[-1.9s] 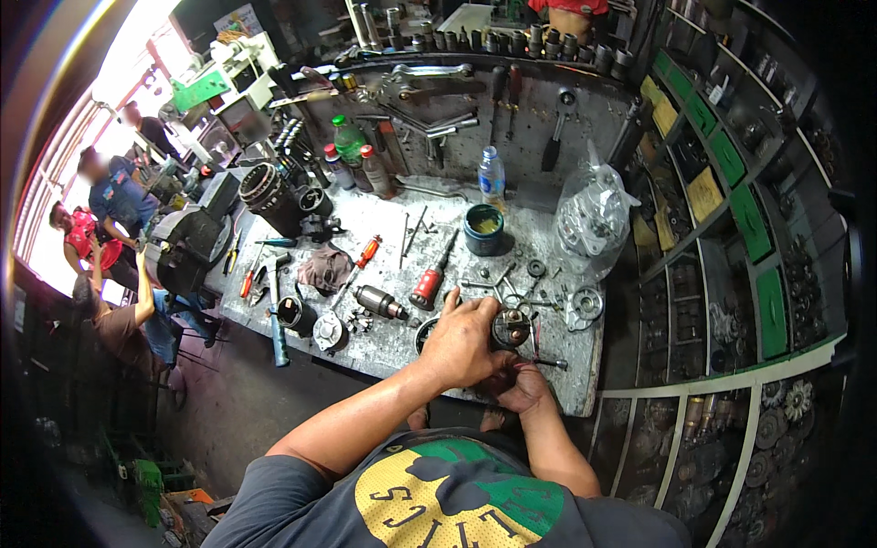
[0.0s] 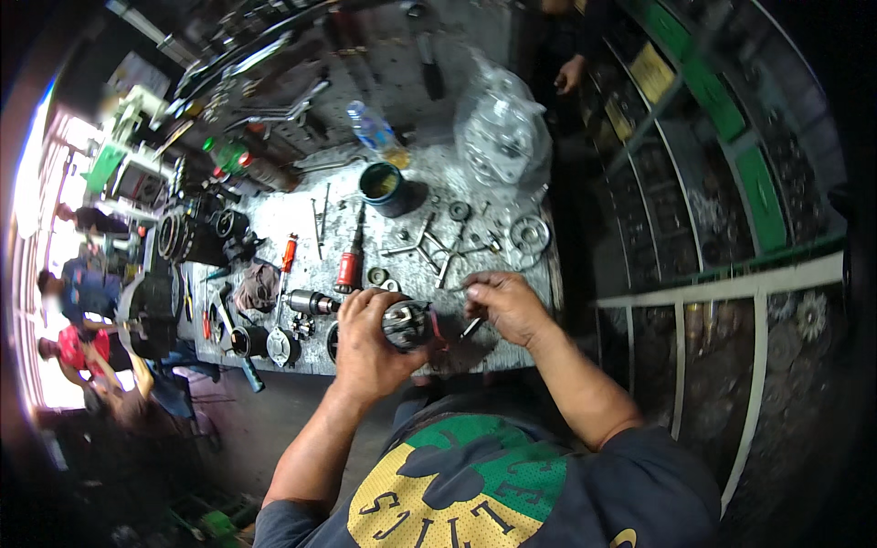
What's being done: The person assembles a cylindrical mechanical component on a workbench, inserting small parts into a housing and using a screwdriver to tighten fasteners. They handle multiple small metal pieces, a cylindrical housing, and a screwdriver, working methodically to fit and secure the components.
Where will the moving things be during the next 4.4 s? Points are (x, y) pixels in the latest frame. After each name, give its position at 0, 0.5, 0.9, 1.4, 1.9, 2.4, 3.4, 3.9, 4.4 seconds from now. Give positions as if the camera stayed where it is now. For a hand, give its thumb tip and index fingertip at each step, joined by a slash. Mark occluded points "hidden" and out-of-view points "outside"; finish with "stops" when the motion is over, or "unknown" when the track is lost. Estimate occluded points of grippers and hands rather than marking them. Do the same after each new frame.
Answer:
starter motor assembly: (408, 329) (390, 348) (397, 346) (403, 340) (403, 342) (409, 347) (403, 350) (354, 313) (371, 306)
left hand: (422, 344)/(401, 300) (408, 373)/(402, 324) (409, 370)/(408, 324) (417, 366)/(409, 321) (418, 367)/(410, 320) (417, 370)/(417, 323) (411, 370)/(411, 323) (349, 323)/(345, 268) (363, 307)/(369, 272)
right hand: (462, 282)/(452, 277) (423, 328)/(415, 322) (418, 326)/(408, 321) (429, 319)/(407, 321) (433, 315)/(418, 322) (437, 320)/(418, 323) (435, 322)/(411, 324) (399, 294)/(393, 301) (410, 278)/(410, 288)

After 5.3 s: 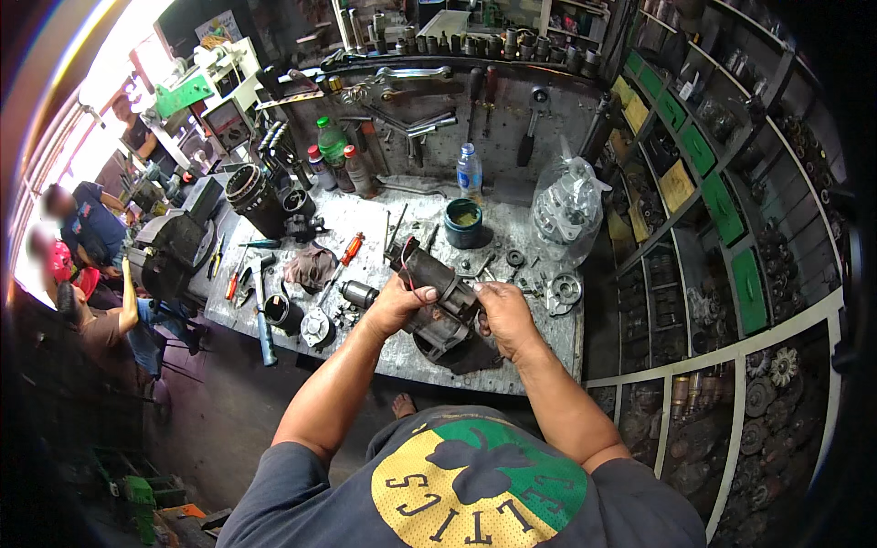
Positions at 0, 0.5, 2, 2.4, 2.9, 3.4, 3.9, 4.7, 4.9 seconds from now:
starter motor assembly: (436, 299) (436, 299) (454, 302) (436, 304) (429, 301) stops
orange-handled screwdriver: (345, 260) (345, 260) hidden (596, 246) (565, 358) (558, 341) (527, 333) stops
left hand: (434, 293)/(443, 272) (432, 293)/(436, 276) (466, 297)/(463, 279) (437, 302)/(440, 278) (418, 286)/(430, 266) (426, 289)/(432, 268) (414, 292)/(417, 267) stops
right hand: (473, 285)/(469, 297) (469, 287)/(464, 297) (371, 236)/(365, 233) (575, 244)/(562, 239) (561, 355)/(551, 359) (548, 369)/(557, 353) (532, 358)/(530, 339) stops

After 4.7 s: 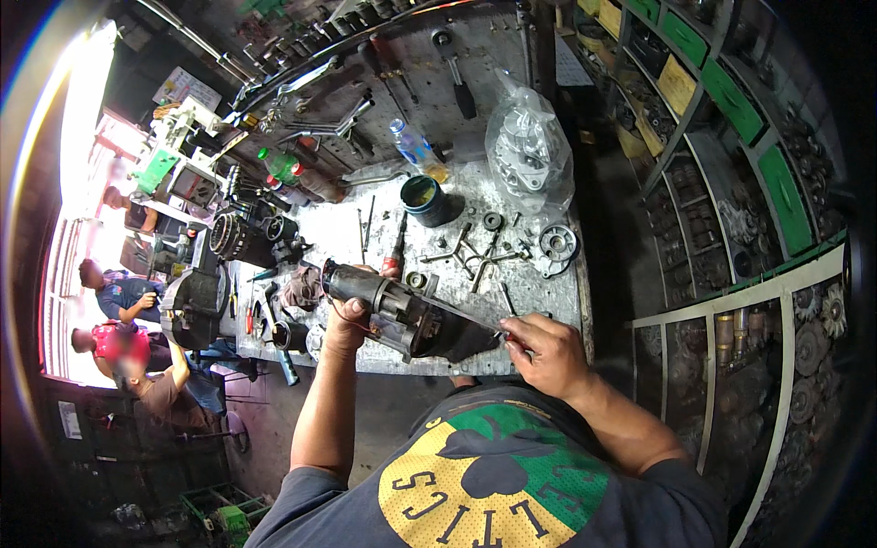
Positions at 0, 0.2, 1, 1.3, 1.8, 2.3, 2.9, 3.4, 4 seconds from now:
starter motor assembly: (386, 308) (385, 308) (397, 295) (402, 296) (395, 297) stops
orange-handled screwdriver: (480, 325) (478, 321) (504, 320) (509, 309) (500, 308) (493, 309) (489, 322) (495, 322) (505, 301)
left hand: (360, 304)/(370, 270) (361, 304)/(371, 271) (387, 290)/(400, 270) (392, 283)/(404, 272) (386, 288)/(404, 271) (369, 300)/(391, 261) (367, 301)/(388, 265) (373, 300)/(392, 261) (374, 299)/(393, 262)
right hand: (509, 345)/(504, 324) (512, 346)/(505, 324) (514, 332)/(516, 325) (525, 325)/(523, 324) (523, 328)/(520, 323) (517, 319)/(523, 307) (507, 337)/(507, 340) (514, 329)/(510, 337) (519, 322)/(526, 315)

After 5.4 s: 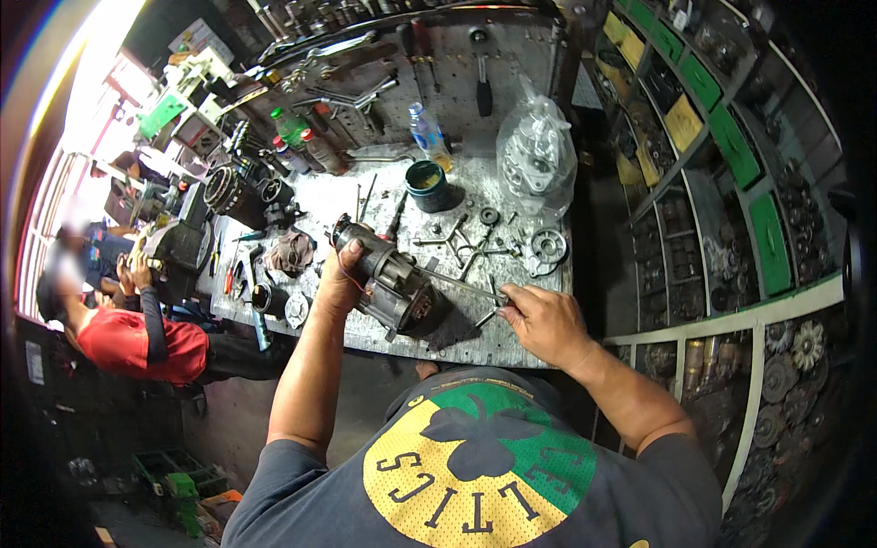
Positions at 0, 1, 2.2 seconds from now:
starter motor assembly: (388, 281) (349, 277) (344, 278)
orange-handled screwdriver: (482, 293) (502, 323) (489, 329)
left hand: (353, 240)/(369, 230) (291, 249)/(320, 245) (296, 253)/(321, 248)
right hand: (500, 317)/(504, 299) (507, 342)/(510, 331) (504, 354)/(509, 338)

